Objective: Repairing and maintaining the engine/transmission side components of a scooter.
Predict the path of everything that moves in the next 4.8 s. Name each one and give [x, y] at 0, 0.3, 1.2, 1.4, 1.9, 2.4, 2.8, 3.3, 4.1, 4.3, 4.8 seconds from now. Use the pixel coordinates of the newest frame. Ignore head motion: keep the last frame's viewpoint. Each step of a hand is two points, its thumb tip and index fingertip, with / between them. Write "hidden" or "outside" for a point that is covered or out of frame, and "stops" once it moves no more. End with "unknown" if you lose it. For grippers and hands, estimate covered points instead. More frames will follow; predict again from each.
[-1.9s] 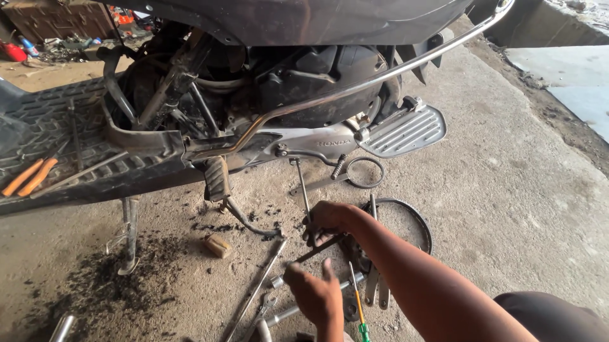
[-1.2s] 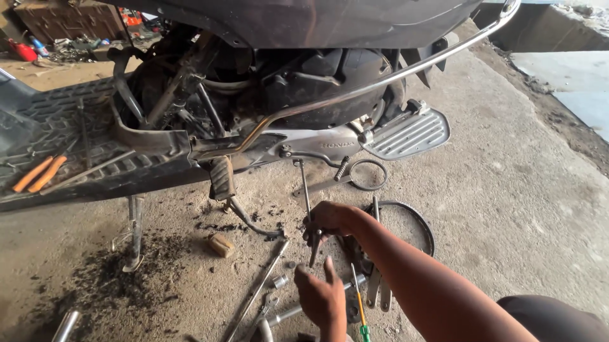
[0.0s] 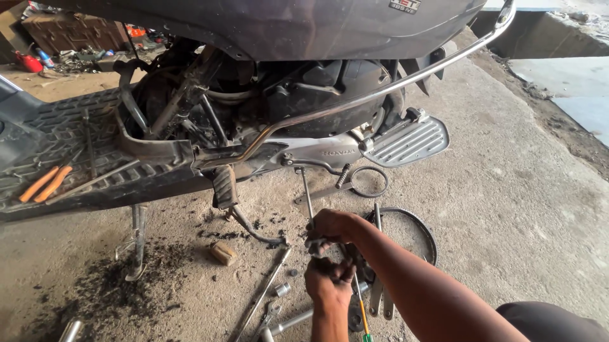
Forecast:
T-handle socket wrench: [311, 214] [312, 212] [314, 214] [313, 215] [313, 215] [311, 215] [311, 215] [314, 217] [286, 212] [285, 216] [298, 217]
left hand: [310, 256]/[324, 262] [312, 285]/[327, 291] [305, 291]/[331, 294] [300, 292]/[328, 294] [296, 288]/[325, 290] [296, 287]/[323, 293] [296, 287]/[323, 293] [296, 287]/[324, 294] [287, 294]/[317, 300] [289, 295]/[315, 302] [292, 298]/[317, 306]
right hand: [307, 237]/[308, 240] [310, 230]/[305, 234] [313, 236]/[311, 239] [311, 241]/[314, 243] [312, 245]/[311, 244] [309, 241]/[310, 243] [308, 238]/[311, 243] [310, 238]/[311, 242] [283, 237]/[283, 237] [285, 239]/[280, 233] [302, 239]/[295, 228]

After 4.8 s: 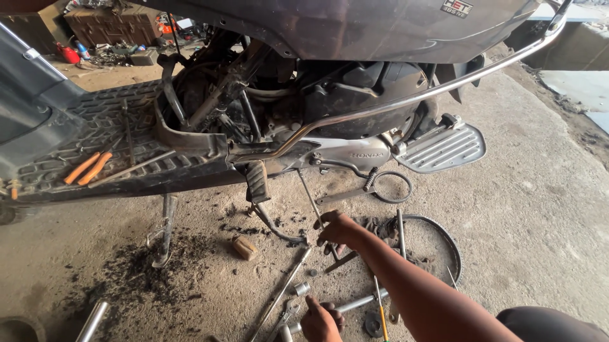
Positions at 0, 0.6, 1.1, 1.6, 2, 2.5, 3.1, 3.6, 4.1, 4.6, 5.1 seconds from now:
T-handle socket wrench: [319, 217] [298, 212] [297, 216] [298, 218] [292, 216] [292, 213] [293, 217] [296, 215] [295, 216] [298, 215] [301, 212]
left hand: [308, 296]/[332, 307] [312, 270]/[295, 278] [296, 251]/[302, 263] [286, 254]/[299, 266] [277, 265]/[296, 265] [294, 261]/[287, 272] [262, 300]/[287, 301] [268, 288]/[291, 292] [269, 287]/[292, 291] [263, 278]/[285, 284] [285, 212]/[284, 227]
right hand: [322, 238]/[315, 227] [293, 232]/[292, 226] [303, 257]/[298, 264] [300, 263]/[304, 266] [291, 242]/[291, 253] [283, 243]/[280, 245] [287, 247]/[290, 253] [290, 242]/[287, 243] [289, 242]/[289, 244] [295, 244]/[292, 243] [296, 247]/[299, 249]

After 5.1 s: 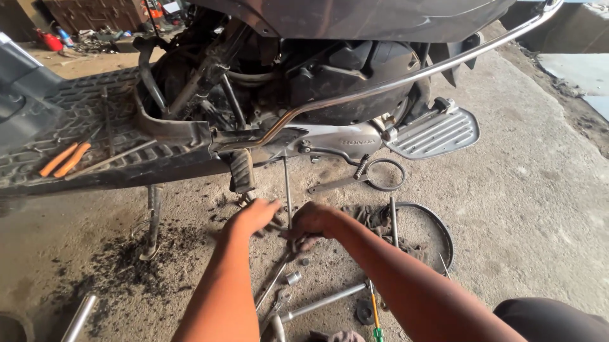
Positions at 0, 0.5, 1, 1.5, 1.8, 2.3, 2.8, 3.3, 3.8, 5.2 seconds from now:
T-handle socket wrench: [289, 203] [292, 208] [296, 211] [295, 210] [296, 210] [297, 211] [301, 214] [315, 255] [302, 241] [302, 241]
left hand: [275, 203]/[275, 219] [293, 190]/[288, 201] [298, 194]/[292, 200] [300, 197]/[294, 207] [300, 197]/[295, 202] [302, 200]/[298, 206] [305, 211]/[300, 217] [310, 227]/[310, 228] [267, 195]/[260, 166] [273, 215]/[264, 191]
right hand: [286, 238]/[289, 241] [285, 237]/[291, 241] [287, 238]/[291, 242] [290, 240]/[290, 244] [289, 241]/[296, 243] [285, 239]/[298, 240] [295, 241]/[297, 245] [313, 235]/[317, 236] [308, 164]/[309, 162] [329, 216]/[328, 221]

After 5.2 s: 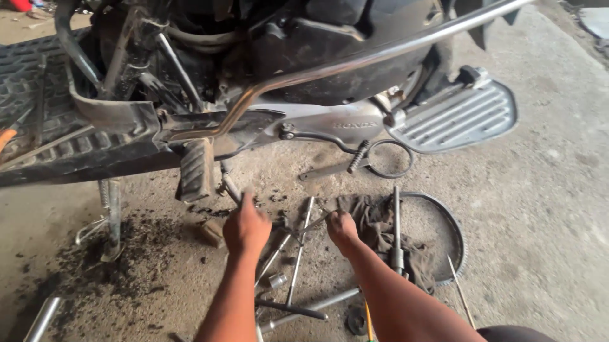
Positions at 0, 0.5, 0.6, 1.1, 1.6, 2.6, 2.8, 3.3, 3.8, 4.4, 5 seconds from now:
T-handle socket wrench: [300, 253] [306, 267] [305, 266] [299, 255] [289, 227] [307, 213] [310, 204] [312, 192] [318, 189] [327, 188] [314, 169]
long bolt with metal bracket: [315, 223] [326, 251] [326, 254] [344, 254] stops
left hand: [265, 218]/[254, 189] [295, 311]/[286, 304] [295, 311]/[288, 306] [307, 270]/[303, 289] [294, 243]/[301, 264] [320, 224]/[322, 256] [330, 216]/[333, 244] [328, 198]/[339, 213] [342, 201]/[351, 212] [359, 193]/[358, 206] [343, 179]/[364, 193]
right hand: [334, 213]/[332, 217] [342, 230]/[345, 226] [340, 234]/[342, 226] [355, 245]/[358, 244] [382, 257]/[382, 260] [382, 263]/[370, 254] [379, 263]/[367, 252] [372, 257]/[365, 250] [375, 257]/[368, 247] [369, 250]/[342, 186] [345, 191]/[330, 146]

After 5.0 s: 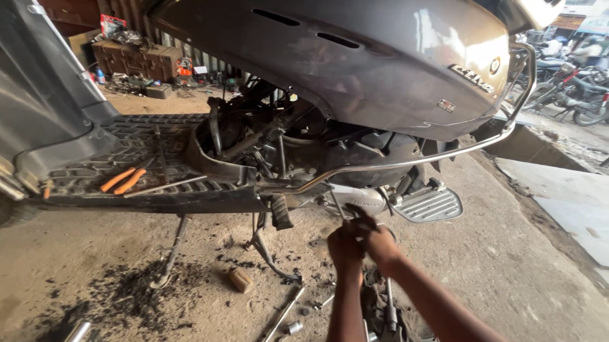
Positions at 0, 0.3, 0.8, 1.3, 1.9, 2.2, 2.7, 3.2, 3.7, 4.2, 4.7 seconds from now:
T-handle socket wrench: [342, 214] [332, 211] [346, 222] [351, 226] [353, 224] [354, 224] [351, 226] stops
left hand: [351, 225]/[362, 235] [338, 226]/[351, 231] [341, 200]/[330, 202] [346, 206]/[341, 217] [348, 205]/[344, 215] [346, 211]/[334, 207] [346, 215]/[340, 216] [344, 215]/[342, 220] [347, 216]/[331, 205] [347, 217]/[330, 204] [345, 214]/[336, 210]
right hand: [356, 225]/[348, 206] [318, 248]/[335, 205] [352, 234]/[342, 237] [352, 236]/[357, 240] [360, 238]/[353, 234] [358, 239]/[351, 237] [356, 245]/[357, 244] [355, 245]/[359, 247] [358, 243]/[354, 243] [351, 241]/[345, 238] [345, 235]/[353, 241]

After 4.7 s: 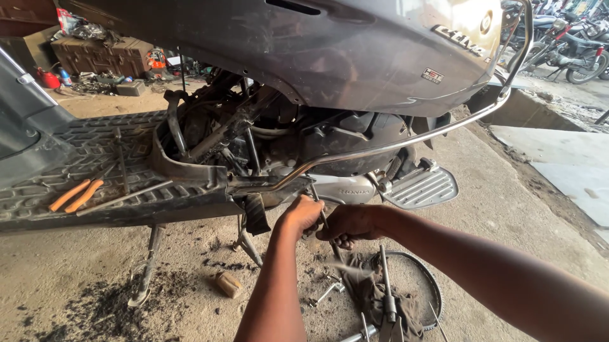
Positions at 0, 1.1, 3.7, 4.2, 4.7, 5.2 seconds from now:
T-handle socket wrench: [326, 226] [312, 284] hidden [397, 242] [401, 233] [404, 240]
left hand: [323, 210]/[314, 205] [311, 270]/[304, 274] [310, 268]/[312, 271] [382, 250]/[385, 259] [397, 226]/[395, 216] [386, 239]/[403, 255]
right hand: [320, 236]/[329, 242] [313, 205]/[303, 196] unknown

